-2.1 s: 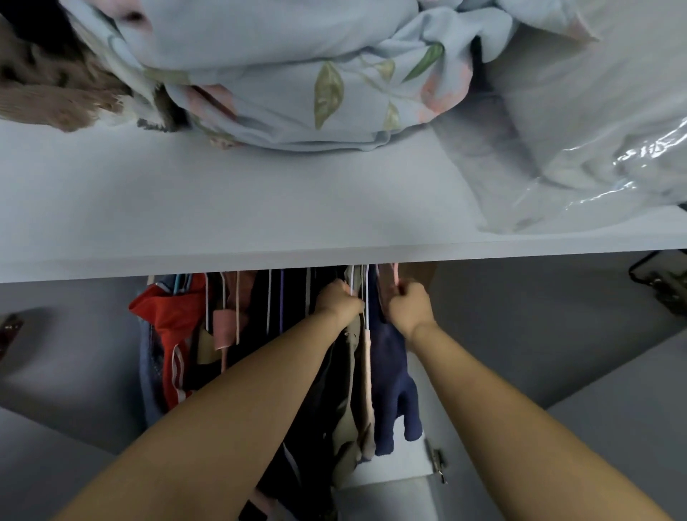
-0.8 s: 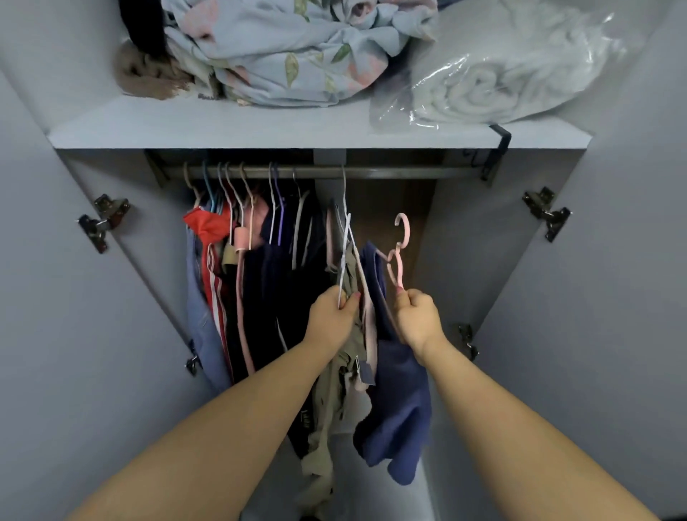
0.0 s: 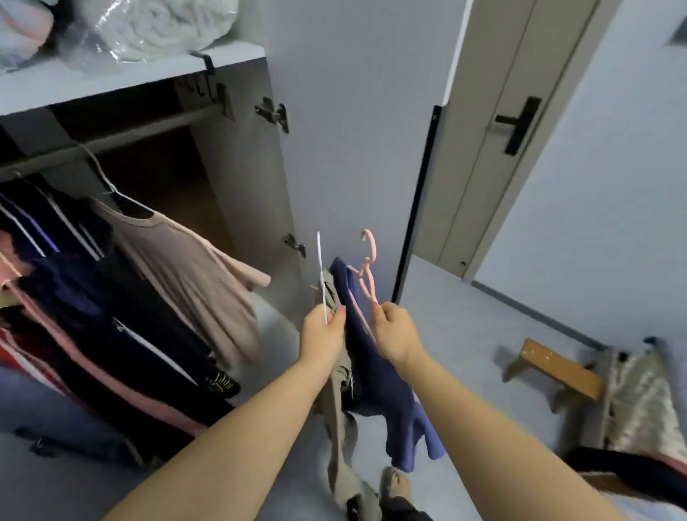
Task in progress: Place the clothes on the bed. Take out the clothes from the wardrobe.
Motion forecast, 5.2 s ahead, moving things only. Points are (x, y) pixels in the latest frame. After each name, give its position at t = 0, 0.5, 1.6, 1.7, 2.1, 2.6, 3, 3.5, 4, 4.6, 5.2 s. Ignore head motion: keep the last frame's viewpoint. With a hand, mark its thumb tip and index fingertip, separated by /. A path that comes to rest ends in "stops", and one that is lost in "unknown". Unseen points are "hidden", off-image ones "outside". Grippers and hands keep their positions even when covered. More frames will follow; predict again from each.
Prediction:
olive green garment on white hanger: (338, 414) (460, 481) outside outside outside stops
blue sweater on pink hanger: (381, 387) (510, 518) outside outside outside stops
black garment with yellow print: (161, 317) (161, 317) (161, 317) (161, 317) (161, 317) (161, 317) (161, 317) (161, 317) (161, 317) (137, 297) (136, 284)
pale pink top on white hanger: (193, 279) (193, 279) (193, 279) (193, 279) (193, 279) (193, 279) (193, 279) (193, 279) (193, 279) (176, 266) (177, 262)
left hand: (342, 306)/(337, 323) (568, 386)/(558, 407) outside outside outside outside (414, 351)/(416, 362) (192, 301)/(192, 305) (92, 235)/(84, 241) (81, 230)/(83, 241) (84, 210)/(88, 225)
right hand: (379, 309)/(375, 328) (566, 404)/(557, 429) outside outside outside outside (474, 367)/(468, 374) (255, 286)/(259, 291) (169, 213)/(173, 212) (151, 226)/(153, 217) (172, 210)/(167, 206)

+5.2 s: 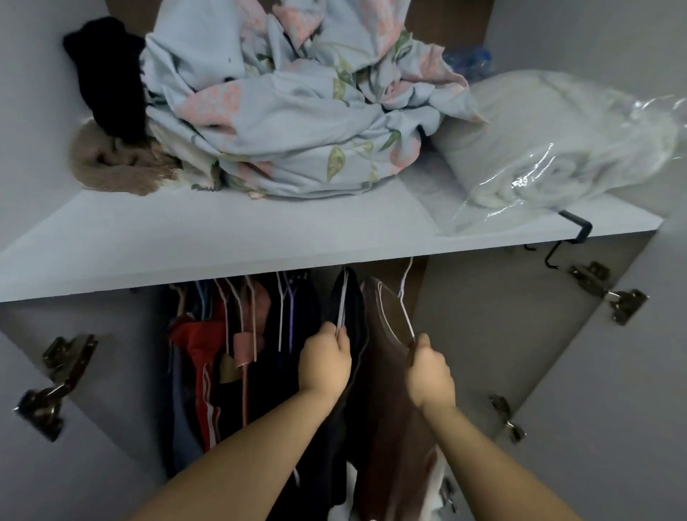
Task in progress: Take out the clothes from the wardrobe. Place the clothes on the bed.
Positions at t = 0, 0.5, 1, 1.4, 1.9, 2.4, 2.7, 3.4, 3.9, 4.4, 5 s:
black garment with yellow print: (338, 414) outside outside outside hidden hidden hidden hidden hidden hidden hidden
pale pink top on white hanger: (392, 419) outside outside hidden hidden hidden hidden hidden hidden hidden hidden
left hand: (341, 326)/(337, 346) (460, 484)/outside outside unknown
right hand: (421, 362)/(416, 352) outside outside unknown

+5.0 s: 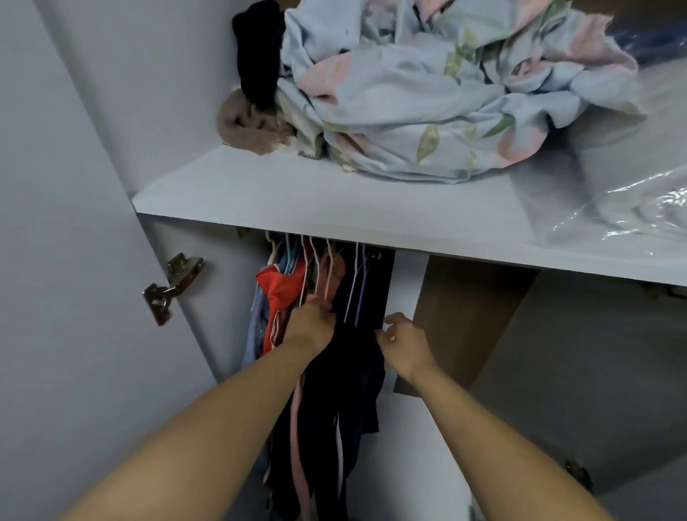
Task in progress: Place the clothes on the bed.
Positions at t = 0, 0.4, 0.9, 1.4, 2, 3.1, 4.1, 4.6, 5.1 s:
navy striped garment on white hanger: (338, 387) (336, 378) (340, 377) (349, 416) outside hidden hidden hidden hidden
navy striped garment on purple hanger: (365, 371) (360, 387) (367, 391) (394, 442) outside hidden hidden hidden hidden
left hand: (331, 316)/(330, 316) (352, 310)/(352, 310) (360, 308)/(363, 301) (386, 330)/(378, 344) (465, 516)/outside unknown
right hand: (378, 329)/(385, 318) (358, 309)/(356, 314) (375, 295)/(370, 302) (397, 334)/(390, 347) outside unknown

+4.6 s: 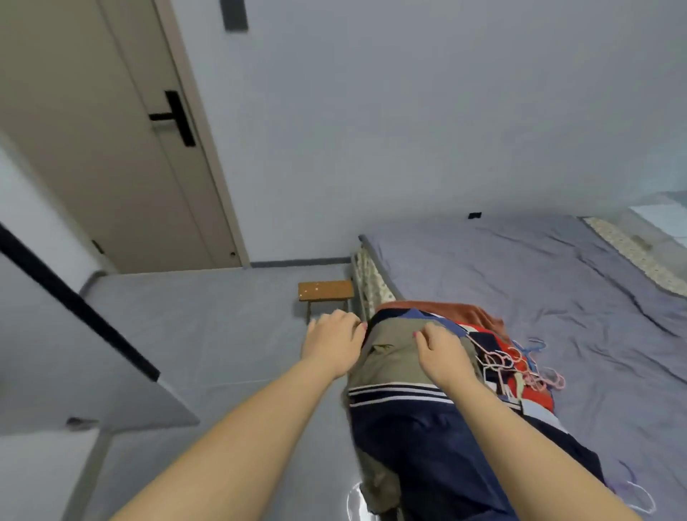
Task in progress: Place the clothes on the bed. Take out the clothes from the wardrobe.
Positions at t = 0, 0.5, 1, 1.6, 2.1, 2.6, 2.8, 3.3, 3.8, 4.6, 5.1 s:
pink sweater on white hanger: outside outside outside outside outside outside outside outside outside (33, 469) (242, 434)
dark velvet garment on cream hanger: outside outside outside outside outside outside outside outside outside (88, 465) (289, 465)
left hand: (361, 321)/(358, 326) outside outside outside outside outside unknown
right hand: (418, 332)/(424, 350) (46, 328)/(70, 335) outside outside outside outside outside outside outside outside (254, 341)/(255, 364)

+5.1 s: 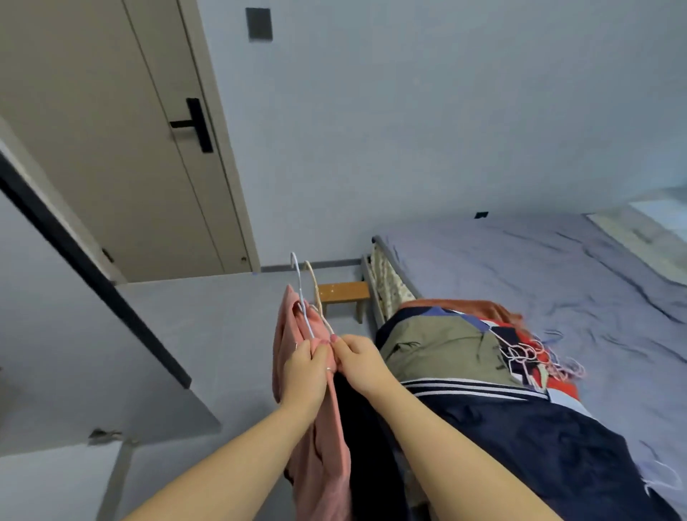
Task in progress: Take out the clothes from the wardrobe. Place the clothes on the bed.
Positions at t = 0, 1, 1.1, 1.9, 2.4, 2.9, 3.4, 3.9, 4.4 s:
pink sweater on white hanger: (317, 430) (405, 333) stops
dark velvet garment on cream hanger: (370, 457) (634, 514) stops
left hand: (322, 345)/(332, 355) (565, 352)/(574, 364) (529, 340)/(538, 354) outside outside outside unknown
right hand: (332, 338)/(337, 360) (667, 375)/(654, 386) (623, 360)/(620, 376) (101, 334)/(121, 352) outside outside outside unknown

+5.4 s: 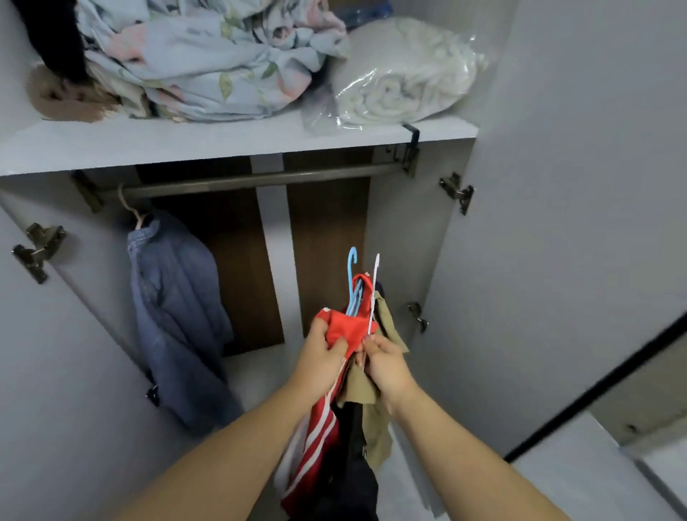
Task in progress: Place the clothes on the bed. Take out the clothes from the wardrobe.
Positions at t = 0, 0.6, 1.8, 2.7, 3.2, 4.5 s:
red and white track jacket: (327, 403) outside outside outside outside outside
khaki and black jacket: (363, 430) outside hidden hidden hidden hidden
left hand: (350, 333)/(343, 316) outside unknown
right hand: (365, 340)/(358, 360) outside unknown

